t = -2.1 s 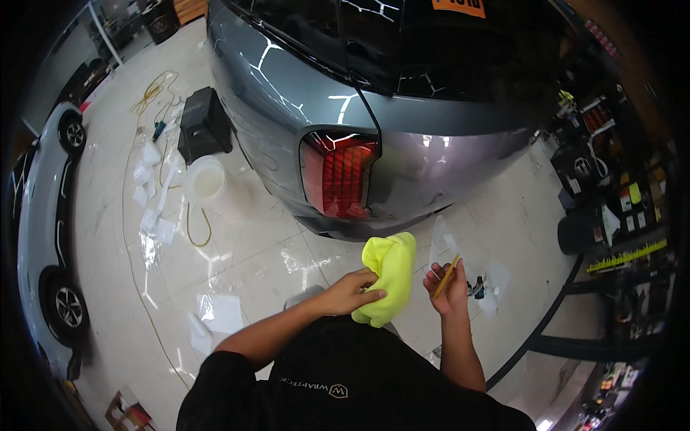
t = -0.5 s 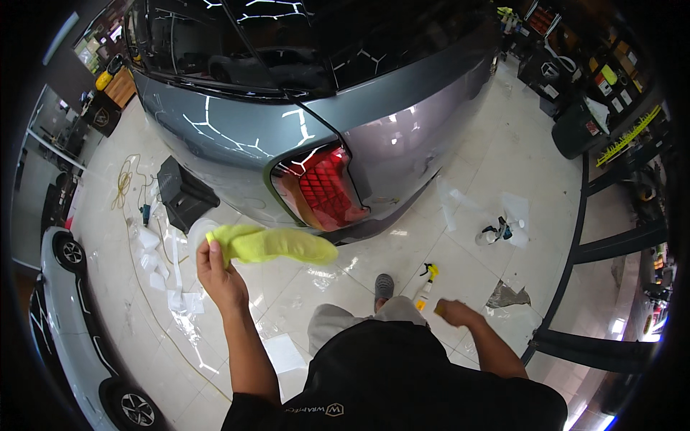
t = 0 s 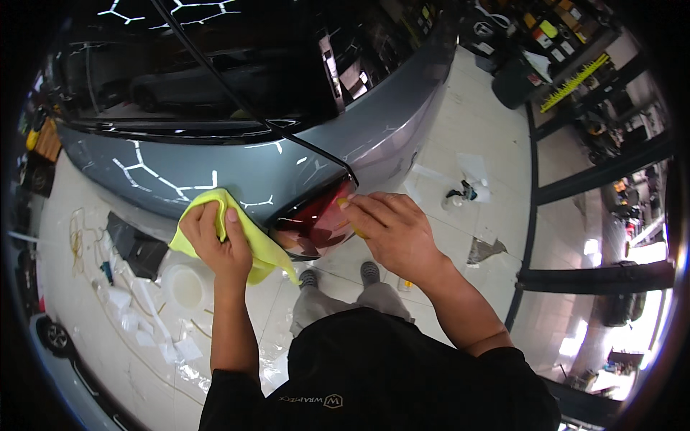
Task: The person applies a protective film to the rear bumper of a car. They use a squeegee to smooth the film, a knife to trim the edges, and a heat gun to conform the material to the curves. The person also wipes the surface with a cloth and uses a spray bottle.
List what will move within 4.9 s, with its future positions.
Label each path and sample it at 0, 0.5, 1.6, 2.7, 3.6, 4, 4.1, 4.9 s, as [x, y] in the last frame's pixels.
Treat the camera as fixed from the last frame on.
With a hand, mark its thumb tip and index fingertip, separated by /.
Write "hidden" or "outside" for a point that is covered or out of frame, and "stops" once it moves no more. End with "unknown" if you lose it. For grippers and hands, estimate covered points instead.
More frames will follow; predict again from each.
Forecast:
yellow microfiber cloth: [239, 232] [233, 221] [295, 224] [286, 410] [156, 409] [129, 382] [109, 370] [132, 332]
left hand: [229, 214]/[218, 203] [242, 221]/[232, 211] [363, 216]/[362, 189] [286, 421]/[280, 407] [148, 419]/[150, 416] [121, 382]/[124, 380] [100, 365]/[104, 366] [120, 341]/[127, 346]
right hand: [371, 228]/[353, 208] [373, 219]/[353, 195] [419, 310]/[416, 302] [370, 318]/[369, 314] [140, 329]/[138, 326] [144, 301]/[147, 298] [138, 278]/[142, 274] [114, 263]/[113, 263]

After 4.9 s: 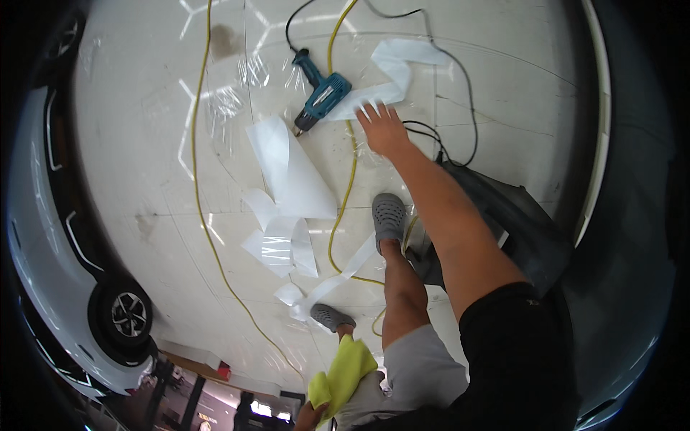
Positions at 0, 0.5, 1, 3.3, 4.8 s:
yellow microfiber cloth: [343, 375] [370, 358] hidden outside outside
teal Makita heat gun: [321, 95] [320, 106] outside outside outside
left hand: [327, 404]/[327, 400] [360, 397]/[352, 393] [268, 385]/[241, 361] outside outside
right hand: [370, 130]/[361, 113] [339, 127]/[336, 97] outside outside outside

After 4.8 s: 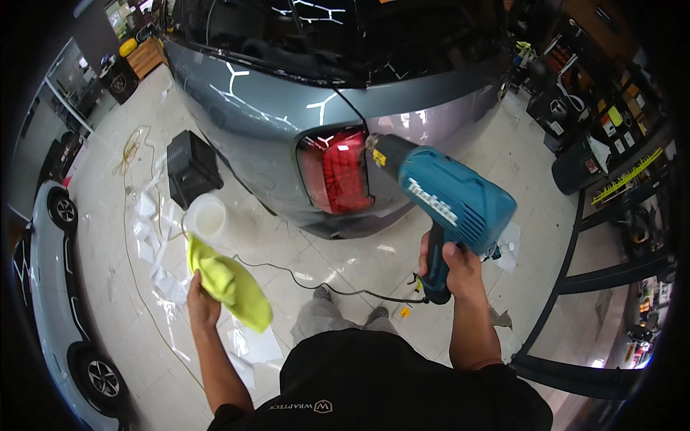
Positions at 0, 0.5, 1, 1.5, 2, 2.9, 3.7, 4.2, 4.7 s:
yellow microfiber cloth: [230, 283] [295, 155] [332, 160] [324, 161] [321, 159] [333, 177] [287, 176] [305, 156] [329, 178]
teal Makita heat gun: [447, 205] [463, 176] [472, 160] [468, 162] [466, 168] [454, 180] [437, 167] [448, 176] [451, 184]
left hand: [200, 270]/[214, 261] [355, 166]/[356, 152] [352, 161]/[352, 149] [359, 160]/[358, 145] [364, 158]/[362, 145] [321, 162]/[316, 154] [329, 162]/[326, 155] [336, 157]/[332, 145] [317, 157]/[313, 148]
right hand: [455, 245]/[435, 232] [475, 217]/[454, 204] [488, 201]/[459, 193] [484, 203]/[456, 193] [475, 211]/[453, 201] [459, 222]/[443, 208] [448, 212]/[429, 199] [452, 213]/[434, 203] [449, 220]/[434, 213]

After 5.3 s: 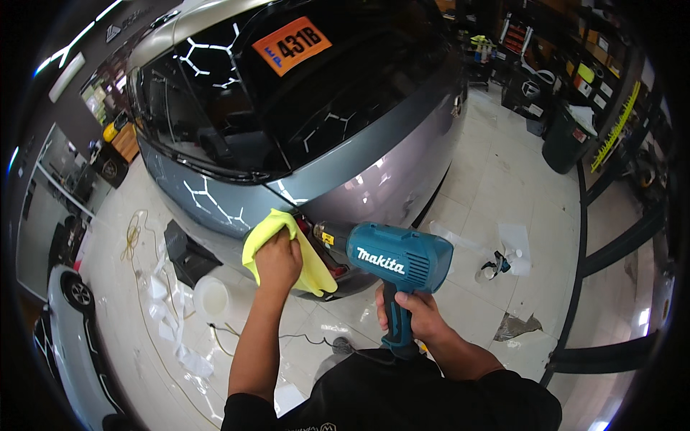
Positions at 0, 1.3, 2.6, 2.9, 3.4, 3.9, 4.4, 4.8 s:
yellow microfiber cloth: [286, 246] [271, 255] [340, 292] [346, 290] [350, 289] [326, 292] [303, 261] [298, 254]
teal Makita heat gun: [391, 258] [380, 257] [389, 319] [408, 311] [415, 301] [421, 297] [420, 269] [416, 261]
left hand: [293, 242]/[285, 229] [287, 245]/[284, 239] [326, 288]/[333, 280] [321, 292]/[330, 279] [326, 285]/[336, 278] [351, 292]/[347, 284] [313, 256]/[309, 243] [316, 251]/[312, 233]
right hand: [397, 295]/[382, 289] [389, 302]/[376, 282] [385, 355]/[387, 338] [403, 346]/[404, 329] [411, 333]/[411, 318] [423, 330]/[417, 317] [426, 308]/[407, 290] [426, 298]/[407, 279]

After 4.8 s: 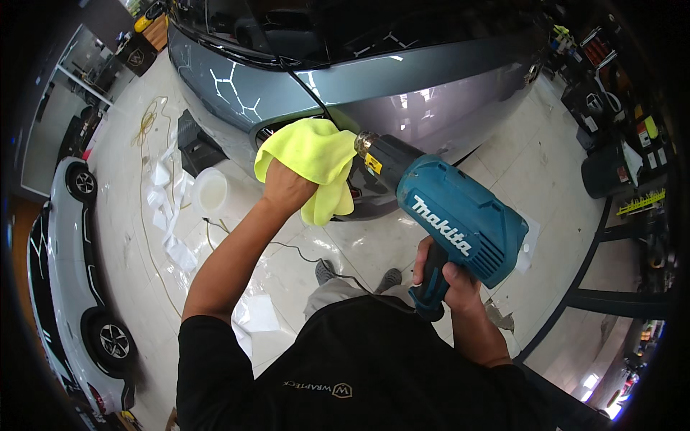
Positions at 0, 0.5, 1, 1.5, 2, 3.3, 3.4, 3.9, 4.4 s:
yellow microfiber cloth: [310, 159] [321, 168] [319, 167] [299, 165] [327, 212] [263, 373] [248, 366] [216, 328] [222, 336]
teal Makita heat gun: [453, 215] [463, 206] [462, 212] [445, 219] [411, 273] [275, 289] [242, 286] [196, 318] [219, 325]
left hand: [333, 162]/[335, 140] [332, 170]/[342, 151] [314, 160]/[320, 141] [296, 163]/[291, 146] [326, 211]/[328, 202] [279, 368]/[286, 363] [242, 346]/[248, 349] [200, 315]/[206, 313] [209, 331]/[215, 330]
right hand: [449, 266]/[432, 233] [458, 256]/[441, 224] [453, 262]/[441, 232] [443, 265]/[428, 239] [408, 302]/[409, 288] [271, 314]/[278, 298] [246, 303]/[260, 288] [272, 329]/[283, 325] [260, 336]/[269, 329]

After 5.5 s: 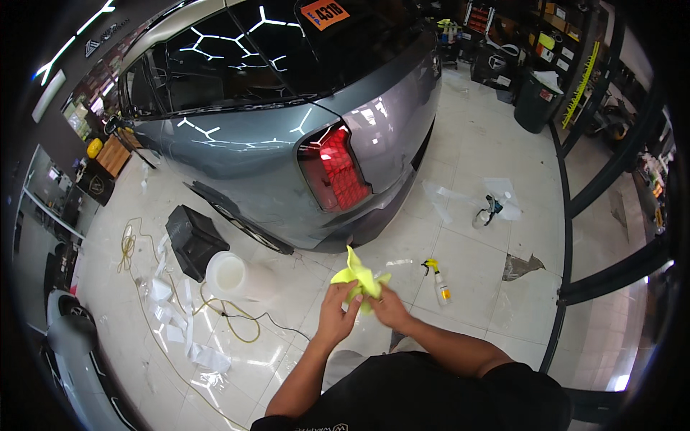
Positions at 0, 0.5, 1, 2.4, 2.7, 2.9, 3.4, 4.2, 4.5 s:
yellow microfiber cloth: [360, 280] [403, 184] [371, 139] outside outside outside outside outside outside
left hand: [356, 297]/[353, 285] [280, 206]/[280, 201] [265, 142]/[258, 132] outside unknown
right hand: [368, 297]/[367, 289] [383, 176]/[383, 175] [349, 152]/[352, 144] [387, 144]/[387, 139] [422, 123]/[422, 116] [435, 107]/[434, 102] [442, 123]/[442, 122] [395, 113]/[397, 102] [388, 133]/[391, 120]

